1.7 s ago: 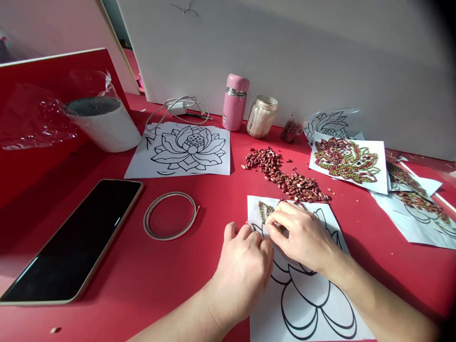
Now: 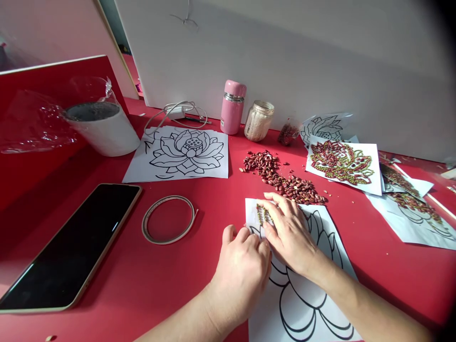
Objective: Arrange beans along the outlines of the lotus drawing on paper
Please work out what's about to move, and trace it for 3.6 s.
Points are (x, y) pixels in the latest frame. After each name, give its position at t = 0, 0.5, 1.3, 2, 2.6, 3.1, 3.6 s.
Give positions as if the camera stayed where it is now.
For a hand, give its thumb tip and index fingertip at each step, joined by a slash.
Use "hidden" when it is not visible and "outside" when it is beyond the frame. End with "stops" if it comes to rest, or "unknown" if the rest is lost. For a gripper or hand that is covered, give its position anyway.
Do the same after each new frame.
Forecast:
small red bean: hidden hidden (287, 176) (272, 207) (267, 222) (270, 220) (280, 208)
left hand: (264, 252)/(263, 261) (263, 252)/(265, 261) (264, 247)/(265, 257) (264, 252)/(265, 261) (265, 252)/(265, 261) (265, 252)/(265, 259) (210, 254)/(213, 239)
right hand: (270, 222)/(257, 202) (269, 221)/(256, 202) (288, 178)/(288, 183) (275, 211)/(274, 216) (271, 225)/(271, 232) (272, 224)/(271, 222) (287, 213)/(284, 211)

